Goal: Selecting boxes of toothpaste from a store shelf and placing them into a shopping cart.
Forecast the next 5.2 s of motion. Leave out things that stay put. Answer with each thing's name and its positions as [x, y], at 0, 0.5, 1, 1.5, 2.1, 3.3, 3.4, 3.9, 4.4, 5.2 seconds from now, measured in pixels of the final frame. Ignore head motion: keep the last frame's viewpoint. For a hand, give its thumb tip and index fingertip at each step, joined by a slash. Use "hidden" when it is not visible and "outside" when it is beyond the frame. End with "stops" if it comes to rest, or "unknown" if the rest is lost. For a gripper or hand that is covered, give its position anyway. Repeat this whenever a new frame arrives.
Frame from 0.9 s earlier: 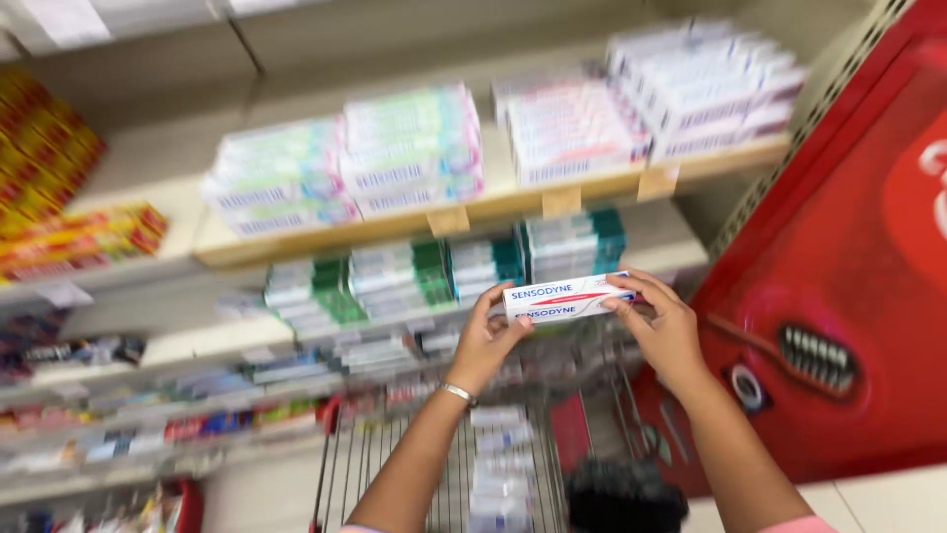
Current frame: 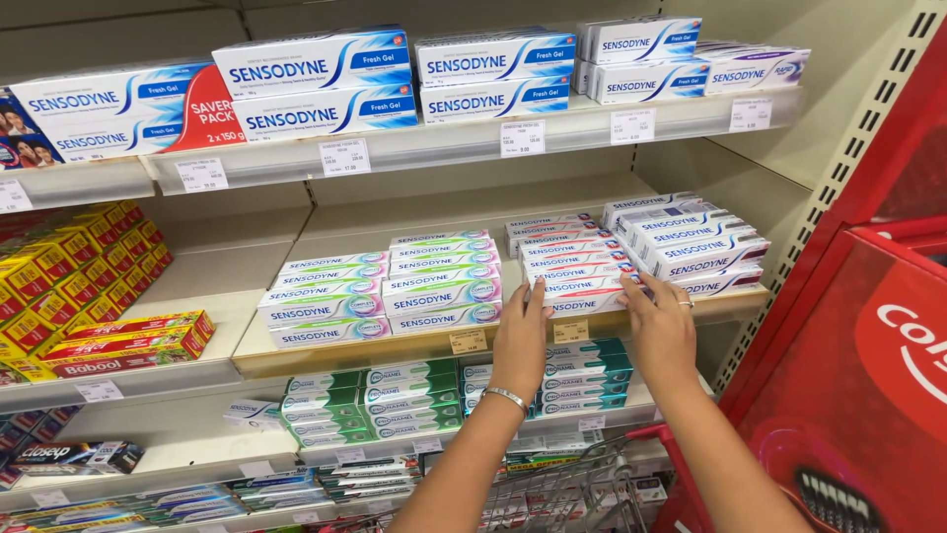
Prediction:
left hand: [550, 311]/[541, 280] [548, 311]/[524, 276] [525, 514]/[523, 473] outside outside outside outside outside outside outside
right hand: [626, 301]/[623, 278] [617, 305]/[620, 272] [539, 500]/[533, 468] outside outside outside outside outside outside outside

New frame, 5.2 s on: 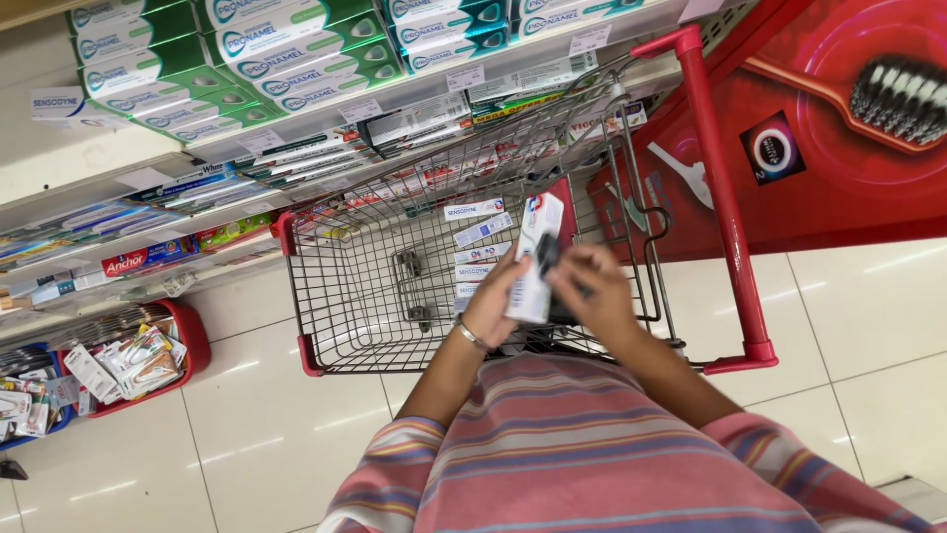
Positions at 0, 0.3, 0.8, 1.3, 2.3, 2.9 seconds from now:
white and red Sensodyne toothpaste box: [536, 258] [528, 271] [537, 277] [541, 282] [532, 292] [588, 287]
dark plaid cloth: [559, 281] [564, 291] [575, 269] [575, 275] [571, 280] [652, 267]
left hand: [530, 258]/[539, 231] [511, 253]/[540, 261] [542, 281]/[548, 252] [521, 262]/[549, 276] [518, 268]/[540, 285] [594, 294]/[609, 263]
right hand: [551, 285]/[557, 271] [563, 248]/[570, 237] [570, 243]/[576, 225] [552, 248]/[557, 216] [562, 255]/[566, 245] [677, 238]/[687, 237]

